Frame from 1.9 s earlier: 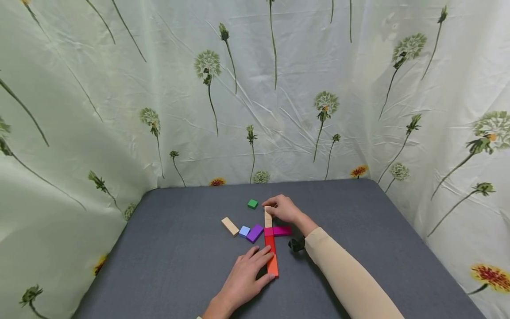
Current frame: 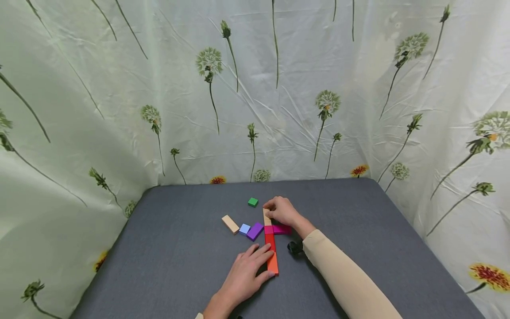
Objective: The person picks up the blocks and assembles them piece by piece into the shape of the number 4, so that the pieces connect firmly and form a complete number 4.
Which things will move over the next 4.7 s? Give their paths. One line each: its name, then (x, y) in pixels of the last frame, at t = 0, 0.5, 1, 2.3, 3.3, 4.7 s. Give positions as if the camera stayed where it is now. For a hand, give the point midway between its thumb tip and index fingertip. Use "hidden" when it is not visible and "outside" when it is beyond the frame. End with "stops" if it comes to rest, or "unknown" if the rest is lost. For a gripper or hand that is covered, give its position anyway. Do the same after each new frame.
right hand: (262, 211) (263, 212) (268, 213) (275, 237) stops

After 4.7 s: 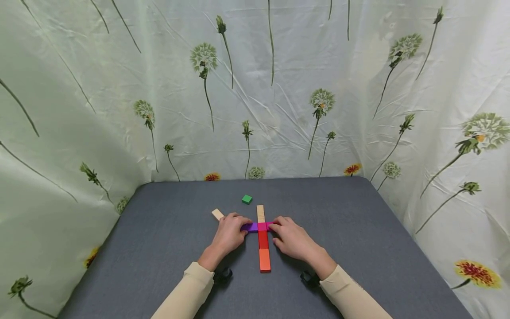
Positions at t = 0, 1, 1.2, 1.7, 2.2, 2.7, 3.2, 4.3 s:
left hand: (247, 228) (247, 229) (247, 229) (247, 229) (244, 226) (234, 224) (233, 225) (232, 228)

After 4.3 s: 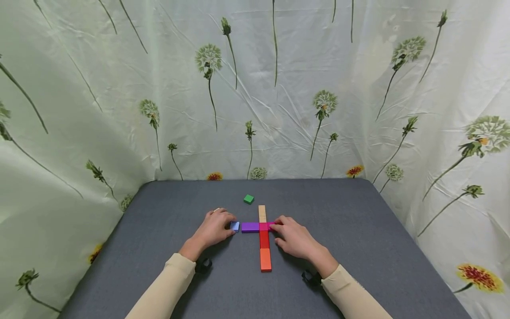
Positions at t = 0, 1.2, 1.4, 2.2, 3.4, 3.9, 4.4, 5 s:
left hand: (234, 228) (237, 230) (237, 230) (237, 230) (231, 220) (226, 216) (221, 212) (220, 215)

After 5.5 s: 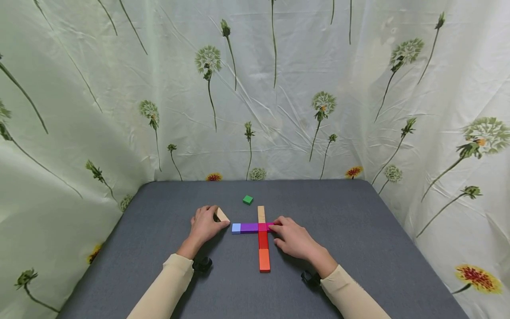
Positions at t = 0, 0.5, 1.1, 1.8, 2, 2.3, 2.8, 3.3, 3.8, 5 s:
long natural wood block: (222, 215) (223, 215) (225, 214) (229, 213) (231, 214) stops
left hand: (219, 215) (221, 214) (222, 212) (226, 212) (226, 213) stops

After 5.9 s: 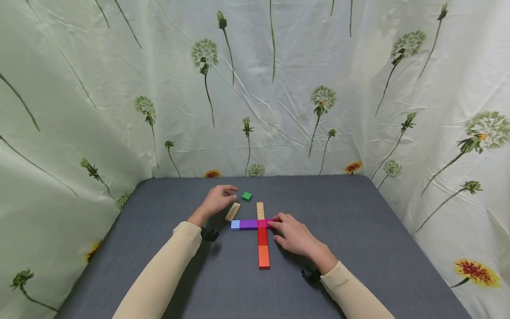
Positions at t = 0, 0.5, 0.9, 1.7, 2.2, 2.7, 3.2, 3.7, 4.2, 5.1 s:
left hand: (235, 195) (243, 193) (246, 195) (246, 198) (245, 198) (243, 195) (240, 197) stops

